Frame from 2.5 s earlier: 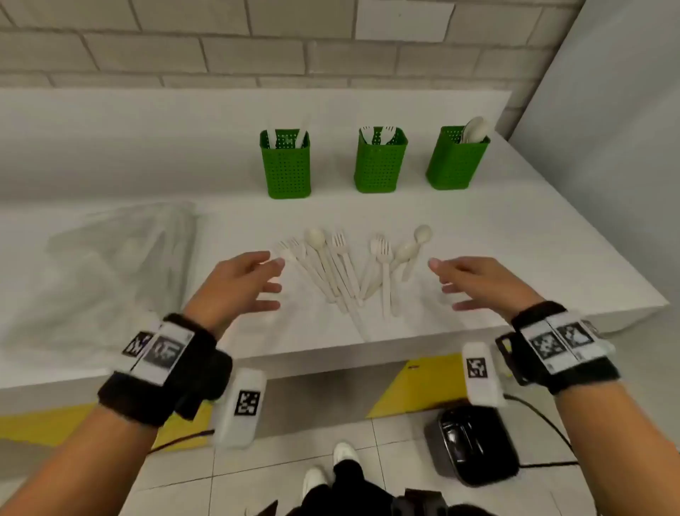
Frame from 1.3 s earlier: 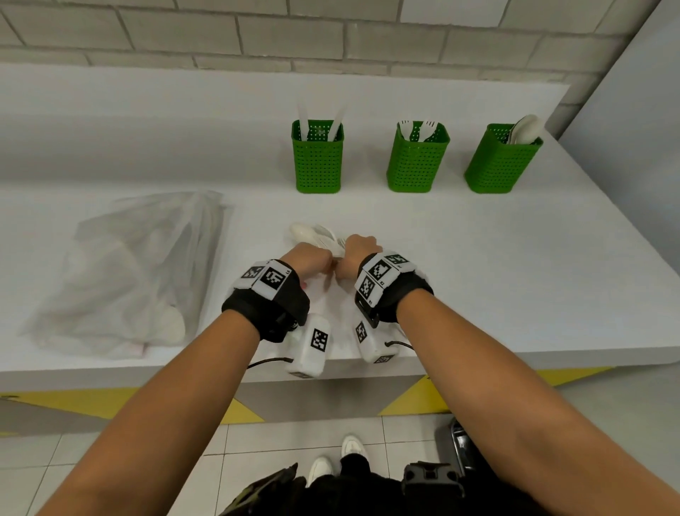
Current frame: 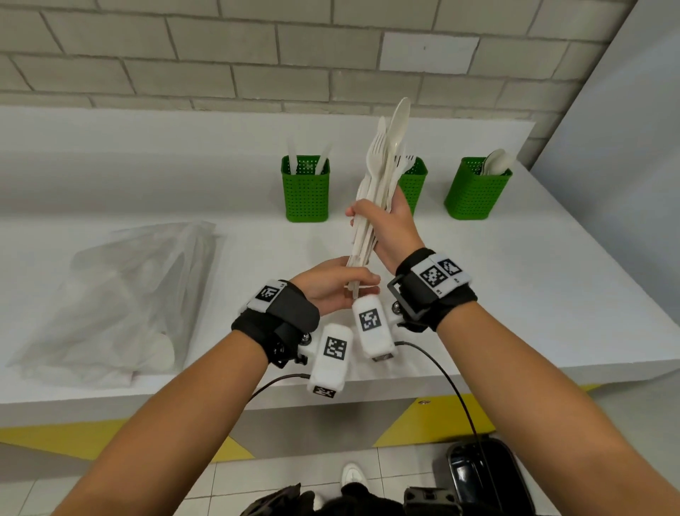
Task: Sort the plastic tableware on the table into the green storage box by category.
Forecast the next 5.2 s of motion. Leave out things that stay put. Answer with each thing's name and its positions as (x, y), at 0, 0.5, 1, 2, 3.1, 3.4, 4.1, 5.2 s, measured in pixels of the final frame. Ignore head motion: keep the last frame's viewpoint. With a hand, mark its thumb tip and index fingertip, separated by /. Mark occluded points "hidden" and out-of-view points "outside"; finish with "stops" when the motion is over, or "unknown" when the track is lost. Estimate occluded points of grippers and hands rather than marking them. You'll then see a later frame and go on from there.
bunch of white plastic cutlery: (377, 186) (374, 189) (340, 203) (273, 206) (282, 193) (284, 197) (282, 202) (310, 201)
white plastic forks: hidden hidden hidden hidden (297, 177) (309, 164) (318, 170) (395, 167)
left hand: (378, 282)/(375, 267) (381, 256)/(384, 250) (361, 239)/(365, 233) (291, 202)/(301, 205) (289, 171)/(309, 189) (297, 186)/(310, 198) (297, 196)/(302, 197) (326, 195)/(333, 192)
right hand: (348, 206)/(360, 189) (345, 204)/(349, 194) (319, 214)/(326, 216) (277, 190)/(279, 192) (293, 171)/(290, 171) (303, 168)/(297, 172) (307, 164)/(310, 172) (383, 151)/(414, 131)

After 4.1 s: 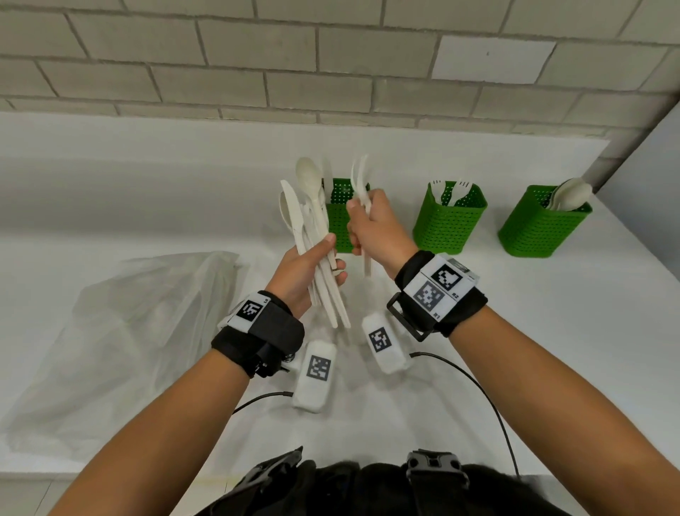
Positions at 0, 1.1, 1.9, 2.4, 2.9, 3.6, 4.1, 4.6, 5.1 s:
bunch of white plastic cutlery: (316, 240) (349, 242) (327, 238) (306, 232) (314, 230) (280, 213) (268, 209) (271, 216) (309, 248)
white plastic forks: (362, 207) (447, 195) (464, 193) stops
white plastic knives: hidden hidden hidden (321, 215) (352, 212) (316, 225) (309, 229) (350, 196) (341, 168)
left hand: (335, 235)/(339, 235) (368, 235)/(377, 231) (350, 241)/(347, 233) (305, 205)/(330, 212) (324, 210)/(335, 219) (287, 203)/(300, 221) (276, 200)/(289, 205) (278, 202)/(285, 212) (322, 227)/(344, 241)
right hand: (348, 198)/(351, 207) (435, 177)/(471, 153) (309, 204)/(324, 205) (304, 262)/(317, 249) (344, 202)/(341, 212) (311, 263)/(312, 252) (310, 244)/(305, 239) (326, 192)/(324, 193) (315, 152)/(319, 167)

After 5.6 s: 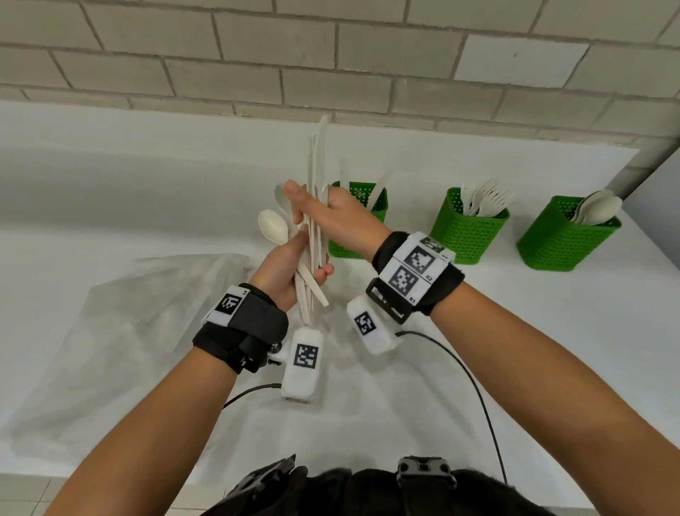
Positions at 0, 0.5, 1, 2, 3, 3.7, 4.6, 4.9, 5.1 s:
bunch of white plastic cutlery: (299, 253) (295, 231) (313, 234) (389, 247) (397, 241) (388, 247) (453, 252) (446, 247) (416, 239)
white plastic knives: (318, 191) (369, 183) (359, 185) stops
white plastic spoons: hidden hidden hidden (424, 211) (436, 214) (500, 194) (581, 203) (592, 201) (592, 201)
left hand: (308, 221)/(324, 238) (312, 215)/(325, 219) (329, 219)/(342, 213) (414, 240)/(419, 232) (434, 253)/(411, 241) (417, 236)/(399, 247) (464, 248)/(473, 239) (461, 242)/(462, 238) (428, 246)/(441, 232)
right hand: (289, 181)/(300, 223) (343, 175)/(370, 188) (322, 189)/(334, 209) (378, 219)/(399, 218) (409, 182)/(399, 204) (499, 157)/(493, 173) (573, 183)/(621, 172) (487, 182)/(488, 197) (392, 241)/(419, 248)

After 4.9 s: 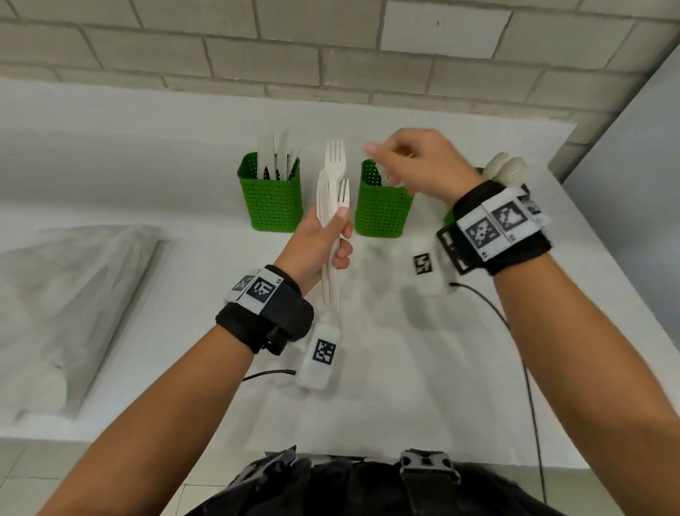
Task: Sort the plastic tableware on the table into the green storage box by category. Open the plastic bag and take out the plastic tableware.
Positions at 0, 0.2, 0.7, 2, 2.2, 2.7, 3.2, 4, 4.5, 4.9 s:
bunch of white plastic cutlery: (333, 213) (295, 204) (214, 209) (260, 197) (305, 182) (406, 119) (383, 167) hidden hidden hidden
single white plastic knife: hidden hidden (227, 166) (243, 160) stops
translucent plastic bag of cutlery: (66, 314) (66, 314) (66, 314) (66, 314) (66, 314) (66, 314) (66, 314) (66, 314) (94, 311) (234, 312)
left hand: (346, 207)/(350, 204) (314, 211)/(322, 197) (238, 211)/(228, 200) (267, 211)/(277, 190) (299, 211)/(307, 221) (353, 208)/(353, 186) (335, 230)/(341, 218) outside (21, 271)/(52, 298) (188, 295)/(204, 294)
right hand: (361, 145)/(374, 162) (262, 203)/(300, 212) (194, 180)/(220, 188) (238, 171)/(235, 189) (297, 148)/(288, 164) (376, 128)/(376, 141) (379, 147)/(395, 158) (74, 294)/(141, 281) (20, 288)/(92, 299) (205, 288)/(224, 293)

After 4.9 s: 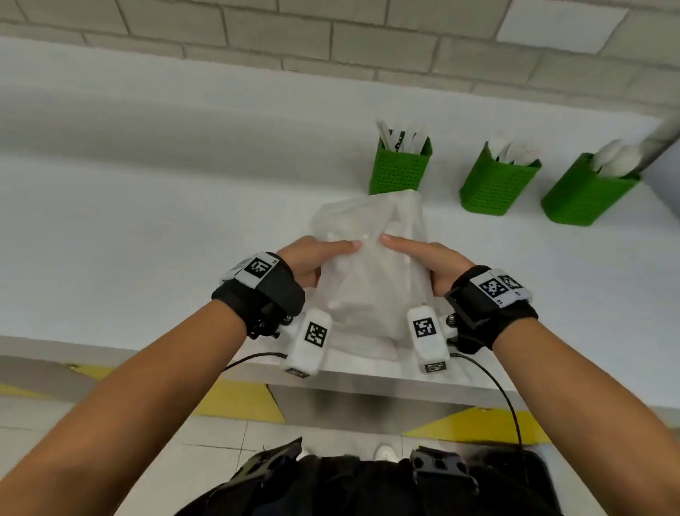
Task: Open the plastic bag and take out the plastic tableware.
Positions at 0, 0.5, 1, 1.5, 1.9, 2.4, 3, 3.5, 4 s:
translucent plastic bag of cutlery: (370, 271) (501, 157) (461, 242) (462, 274) (458, 267) (468, 273) (470, 268) (462, 263) (458, 263)
left hand: (362, 248)/(357, 251) (395, 107)/(456, 140) (469, 236)/(448, 200) (452, 185)/(468, 173) (407, 147)/(431, 141) (560, 164)/(558, 140) (483, 166)/(478, 165) (410, 146)/(426, 147) (446, 143)/(415, 161)
right hand: (381, 241)/(378, 251) (507, 225)/(567, 159) (476, 299)/(468, 254) (478, 178)/(476, 138) (501, 191)/(524, 201) (545, 168)/(540, 162) (560, 175)/(561, 171) (526, 152)/(524, 117) (473, 154)/(489, 179)

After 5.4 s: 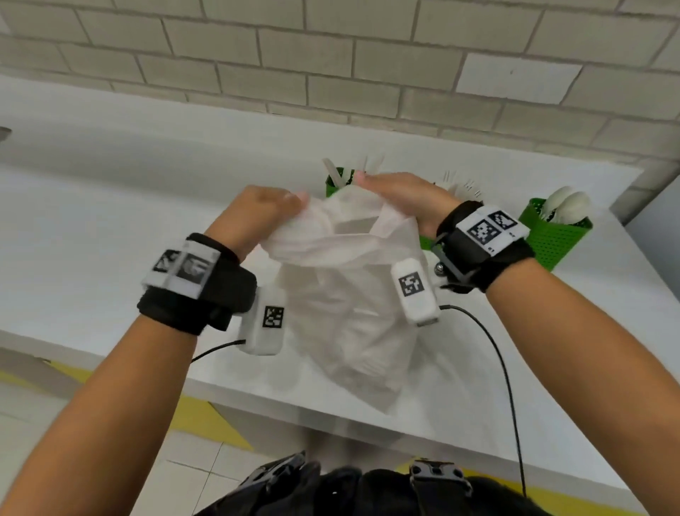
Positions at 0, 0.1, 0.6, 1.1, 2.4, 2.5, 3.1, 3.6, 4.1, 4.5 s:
translucent plastic bag of cutlery: (348, 293) (350, 287) (319, 260) (329, 265) (329, 269) (317, 244) (259, 260) (258, 262) (268, 272) (262, 272)
left hand: (307, 194)/(307, 214) (283, 180)/(296, 192) (286, 197)/(296, 211) (300, 215)/(312, 191) (303, 210)/(307, 211) (279, 176)/(270, 167) (254, 231)/(259, 194) (272, 242)/(274, 209) (245, 257)/(237, 199) (226, 237)/(255, 234)
right hand: (344, 171)/(351, 195) (339, 217)/(359, 201) (342, 188)/(329, 179) (355, 211)/(366, 200) (362, 173)/(364, 198) (364, 155)/(360, 179) (260, 259)/(263, 244) (267, 252)/(275, 274) (309, 247)/(302, 220) (294, 211)/(300, 217)

